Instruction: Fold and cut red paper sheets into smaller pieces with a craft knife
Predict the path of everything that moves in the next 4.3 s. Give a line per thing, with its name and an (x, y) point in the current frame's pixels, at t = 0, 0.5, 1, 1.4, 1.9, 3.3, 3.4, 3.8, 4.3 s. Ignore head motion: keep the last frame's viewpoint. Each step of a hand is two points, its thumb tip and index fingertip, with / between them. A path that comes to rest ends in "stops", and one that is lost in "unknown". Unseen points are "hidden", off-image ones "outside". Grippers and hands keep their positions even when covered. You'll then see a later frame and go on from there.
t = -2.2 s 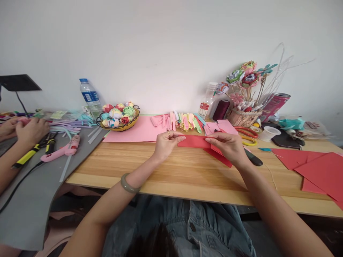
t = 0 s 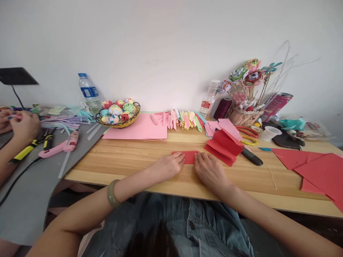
folded red paper: (187, 157) (185, 157) (180, 157) (186, 156) hidden (191, 159) (190, 158) (195, 153) (186, 135)
folded red paper: (224, 148) (224, 148) (224, 148) (224, 148) (224, 148) (224, 144) (223, 144) (219, 143) hidden
left hand: (179, 163)/(184, 161) (173, 163)/(181, 160) (174, 162)/(180, 162) (178, 157)/(182, 154) (180, 153)/(183, 152) (191, 168)/(189, 149) (190, 168)/(189, 150) (199, 144)/(195, 145) (192, 139)/(189, 136)
right hand: (201, 162)/(196, 157) (198, 162)/(192, 154) (188, 161)/(183, 153) (193, 158)/(191, 154) (189, 157)/(186, 151) (216, 153)/(226, 138) (223, 153)/(231, 139) (221, 150)/(217, 137) (224, 142)/(227, 132)

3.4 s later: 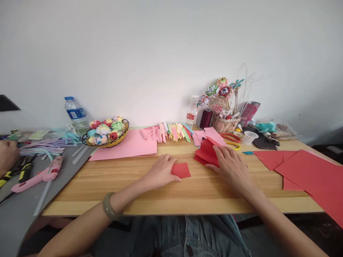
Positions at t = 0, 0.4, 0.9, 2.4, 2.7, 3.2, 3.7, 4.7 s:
black craft knife: (236, 162) (236, 162) hidden (226, 150) (221, 169) (215, 181) (212, 180) (212, 181)
folded red paper: (180, 170) (184, 164) (174, 147) (189, 160) stops
folded red paper: (206, 153) (201, 153) hidden (166, 149) stops
folded red paper: hidden (217, 145) (211, 145) (163, 145) stops
left hand: (181, 180)/(179, 162) (185, 155)/(183, 156) (179, 150)/(177, 148) (189, 167)/(197, 166) (195, 162)/(197, 154) (193, 160)/(195, 155) (193, 162)/(194, 153) (192, 161)/(191, 151)
right hand: (209, 161)/(215, 146) (207, 158)/(202, 146) (208, 150)/(209, 140) (229, 158)/(228, 147) (230, 178)/(220, 165) (228, 193)/(216, 178) (222, 189)/(212, 175) (223, 193)/(213, 176)

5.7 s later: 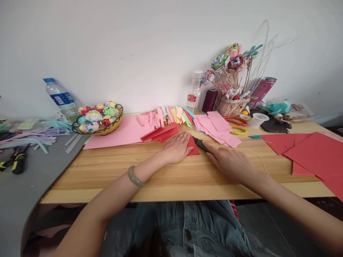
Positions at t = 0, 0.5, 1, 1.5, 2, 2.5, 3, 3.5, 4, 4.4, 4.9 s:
black craft knife: (203, 147) (208, 140) (220, 139) (222, 138) (219, 145) (201, 175) (196, 175) (192, 173) (194, 172) (193, 168) (186, 155)
folded red paper: (192, 146) (192, 146) (194, 140) (195, 134) stops
folded red paper: (163, 135) (163, 135) (163, 135) (172, 131) (170, 149) (170, 153) stops
right hand: (209, 153)/(205, 143) (215, 149)/(211, 138) (224, 150)/(221, 135) (226, 150)/(224, 134) (225, 155)/(220, 140) (213, 184)/(203, 168) (207, 184)/(197, 168) (203, 183)/(194, 166) (207, 185)/(198, 166) (203, 180)/(194, 162) (195, 165)/(189, 151)

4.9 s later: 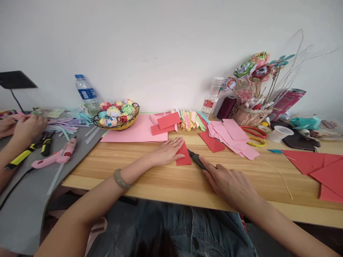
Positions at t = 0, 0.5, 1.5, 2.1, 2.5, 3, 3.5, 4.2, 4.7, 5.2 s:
black craft knife: (198, 161) (194, 154) (246, 141) (222, 164) (226, 161) (222, 168) (226, 170) (207, 181) stops
folded red paper: (183, 155) (183, 154) (207, 150) (210, 143) (209, 141) (208, 144) stops
folded red paper: (169, 120) (169, 120) (169, 120) (173, 119) (174, 126) (185, 153) (177, 153) (183, 155) (186, 157) (186, 157)
left hand: (185, 156)/(184, 141) (185, 155)/(183, 140) (209, 149)/(199, 135) (169, 118)/(168, 109) (169, 124)/(170, 124) (183, 153)/(179, 147) (183, 148)/(191, 146) (185, 146)/(186, 142) (188, 152)/(185, 141) unknown
right hand: (207, 172)/(201, 157) (202, 164)/(198, 150) (247, 154)/(250, 137) (234, 172)/(223, 158) (235, 167)/(226, 155) (233, 179)/(222, 162) (235, 180)/(224, 163) (220, 194)/(208, 176) (217, 192)/(208, 174) (220, 194)/(209, 176)

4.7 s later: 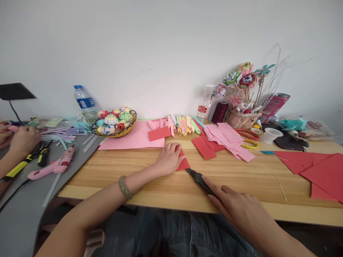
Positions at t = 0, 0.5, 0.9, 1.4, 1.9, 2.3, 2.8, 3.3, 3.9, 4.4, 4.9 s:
black craft knife: (203, 183) (204, 185) (206, 185) (203, 182) (199, 172) (199, 168) (200, 176) (195, 167) (189, 157) (221, 148) (233, 152)
folded red paper: (183, 162) (183, 162) (182, 162) (182, 162) (182, 161) (183, 158) (181, 160) (181, 160) (181, 160) (187, 155) (195, 155)
right hand: (214, 196)/(204, 177) (216, 197)/(206, 180) (219, 198)/(209, 180) (214, 193)/(205, 175) (208, 181)/(200, 166) (205, 174)/(198, 160) (209, 189)/(201, 170) (203, 178)/(197, 162) (195, 165)/(192, 152) (224, 161)/(224, 145) (237, 163)/(237, 147)

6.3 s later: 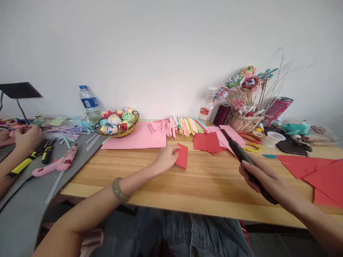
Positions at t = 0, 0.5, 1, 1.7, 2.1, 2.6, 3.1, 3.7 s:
black craft knife: (245, 161) (218, 190) (213, 186) (209, 185) (212, 187) (211, 185) (208, 178) (208, 179)
folded red paper: (181, 156) (187, 162) stops
left hand: (177, 150)/(180, 147) (186, 151)/(183, 151) (187, 160)/(183, 148) (187, 161)/(184, 149) (186, 161)/(184, 149) (186, 161)/(185, 149) (186, 161)/(184, 150) (186, 163)/(188, 152)
right hand: (241, 160)/(231, 159) (233, 204)/(218, 182) (226, 197)/(213, 177) (222, 197)/(211, 178) (225, 199)/(214, 180) (224, 198)/(212, 178) (217, 189)/(208, 172) (219, 191)/(208, 173)

